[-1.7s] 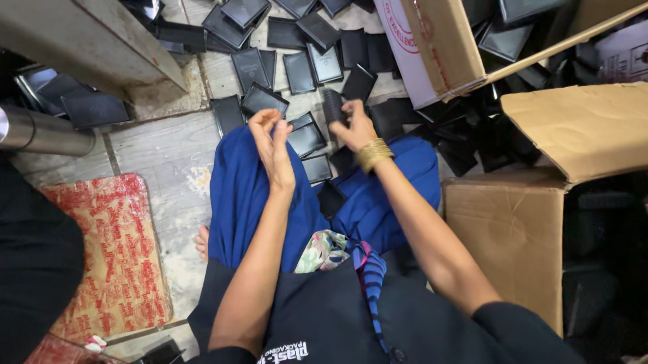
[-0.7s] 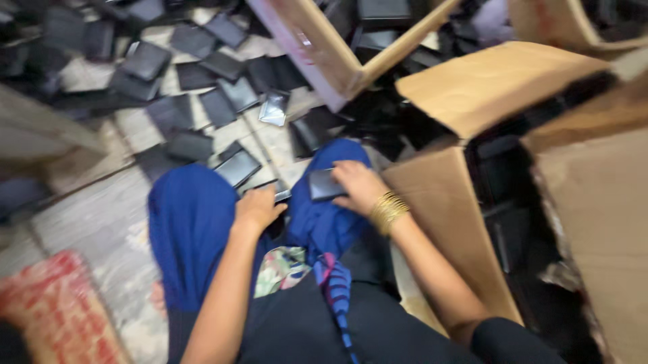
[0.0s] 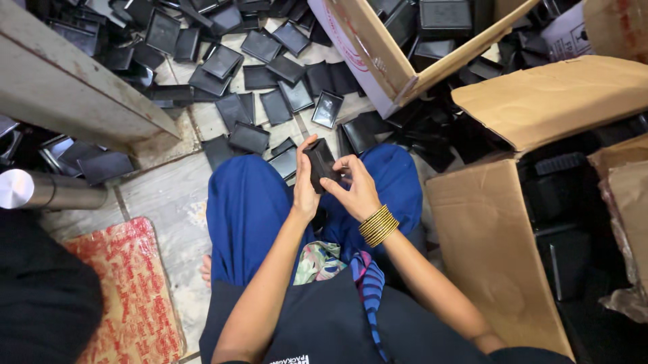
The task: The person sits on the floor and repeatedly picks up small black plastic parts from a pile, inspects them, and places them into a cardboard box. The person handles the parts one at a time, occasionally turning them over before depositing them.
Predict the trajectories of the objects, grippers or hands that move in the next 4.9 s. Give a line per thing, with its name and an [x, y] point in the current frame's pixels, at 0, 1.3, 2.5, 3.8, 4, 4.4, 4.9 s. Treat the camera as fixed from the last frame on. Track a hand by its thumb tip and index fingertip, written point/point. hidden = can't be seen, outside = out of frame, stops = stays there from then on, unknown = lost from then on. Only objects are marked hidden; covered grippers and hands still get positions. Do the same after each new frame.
black plastic case half: [322, 164] [372, 171] outside hidden hidden hidden hidden
black plastic case half: [315, 167] [369, 171] outside hidden hidden hidden hidden
black plastic case half: hidden hidden hidden [330, 189] [350, 203] [331, 177] [334, 174]
black plastic case half: hidden hidden hidden [342, 182] [356, 192] [387, 182] [376, 165]
left hand: [300, 155]/[314, 138] [303, 147]/[304, 148] [248, 105]/[242, 87] [310, 160]/[334, 168] [334, 170]/[350, 177] [317, 158]/[336, 158] [315, 156]/[332, 143]
right hand: [323, 183]/[337, 166] [378, 187]/[385, 169] [398, 120]/[399, 102] [337, 216]/[348, 165] [365, 189]/[362, 174] [392, 184]/[402, 180] [371, 187]/[383, 154]

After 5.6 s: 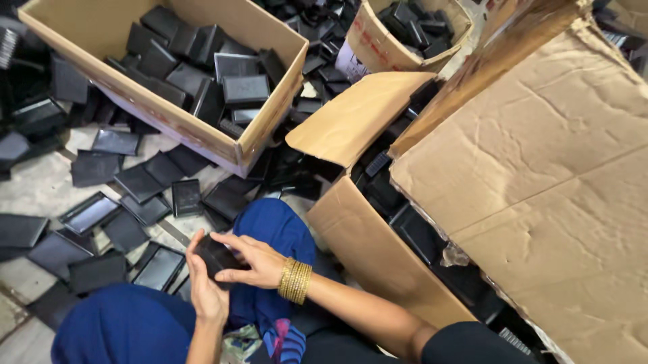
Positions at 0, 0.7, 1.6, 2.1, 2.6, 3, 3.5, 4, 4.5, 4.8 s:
black plastic case half: [216, 259] [223, 269] hidden hidden hidden hidden hidden hidden hidden hidden
black plastic case half: [220, 256] [223, 269] hidden hidden hidden hidden hidden hidden hidden hidden
black plastic case half: hidden hidden hidden hidden hidden hidden [120, 262] [169, 329] [167, 322] [184, 287]
black plastic case half: hidden hidden hidden [158, 267] [158, 267] [158, 267] [158, 267] [180, 270] [266, 236] [268, 258]
left hand: [190, 256]/[200, 233] [199, 252]/[197, 265] [0, 359]/[0, 352] [95, 257]/[40, 272] [97, 233]/[93, 231] [201, 208]/[200, 203] [85, 269]/[103, 264] [184, 321]/[149, 312] [177, 294]/[152, 284] [159, 273]/[171, 249]
right hand: [219, 280]/[213, 232] [232, 280]/[226, 249] [247, 225]/[243, 213] [244, 226]/[240, 224] [244, 224]/[239, 223] [245, 223]/[241, 222] [245, 223]/[242, 222] [196, 278]/[187, 270] [266, 229]/[260, 212] [271, 276]/[267, 230]

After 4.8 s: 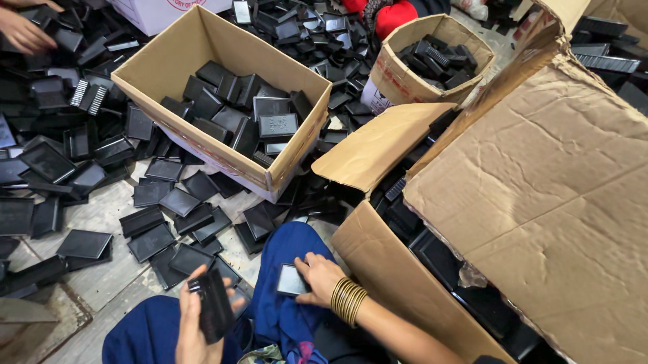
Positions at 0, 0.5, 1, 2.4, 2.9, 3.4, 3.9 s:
black plastic case half: [214, 305] [237, 296] [231, 298] [235, 159] hidden hidden hidden
black plastic case half: [293, 280] [249, 285] [244, 288] [214, 169] hidden hidden hidden
left hand: [193, 290]/[205, 269] [225, 287]/[230, 263] [218, 295]/[225, 269] [221, 295]/[234, 304] [241, 287]/[214, 269] [119, 168]/[111, 149] unknown
right hand: [296, 300]/[294, 254] [252, 307]/[249, 254] [249, 312]/[241, 260] [255, 216]/[251, 196] [281, 245]/[280, 234] [270, 239]/[272, 237] [269, 240]/[270, 237]

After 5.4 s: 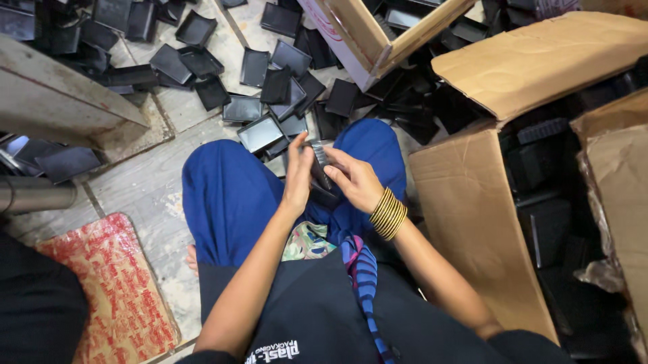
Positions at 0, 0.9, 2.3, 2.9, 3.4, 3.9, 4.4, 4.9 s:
black plastic case half: [315, 172] [298, 160] [303, 181] hidden hidden hidden hidden hidden
black plastic case half: [322, 162] [369, 157] [305, 181] hidden hidden hidden hidden hidden
black plastic case half: [260, 133] [260, 133] [260, 133] [266, 131] [244, 139] [223, 147] [262, 148] [306, 159]
black plastic case half: hidden hidden [298, 152] [301, 155] [284, 142] [266, 129] [357, 155] [319, 157]
left hand: [308, 152]/[304, 134] [278, 147]/[296, 128] [269, 141]/[285, 160] [244, 132]/[241, 126] [260, 134]/[240, 115] [195, 134]/[209, 117] [241, 134]/[257, 117] [299, 148]/[310, 131]
right hand: [327, 172]/[326, 148] [364, 183]/[379, 156] [307, 195]/[309, 178] [321, 158]/[308, 150] [270, 141]/[260, 132] [272, 139]/[278, 127] [359, 171]/[374, 136] [318, 180]/[332, 133]

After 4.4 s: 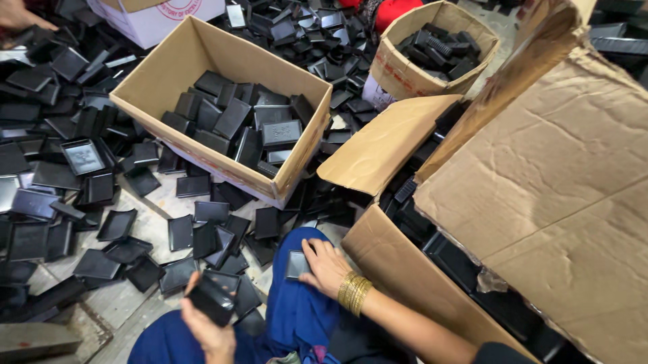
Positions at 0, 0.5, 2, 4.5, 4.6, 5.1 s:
black plastic case half: [212, 300] [257, 290] [253, 299] hidden hidden hidden
black plastic case half: [298, 265] [263, 285] [253, 299] hidden hidden hidden
left hand: [181, 300]/[194, 275] [240, 286]/[247, 265] [233, 285]/[241, 292] unknown
right hand: [305, 278]/[304, 243] [266, 308]/[264, 259] [268, 302]/[274, 294] unknown

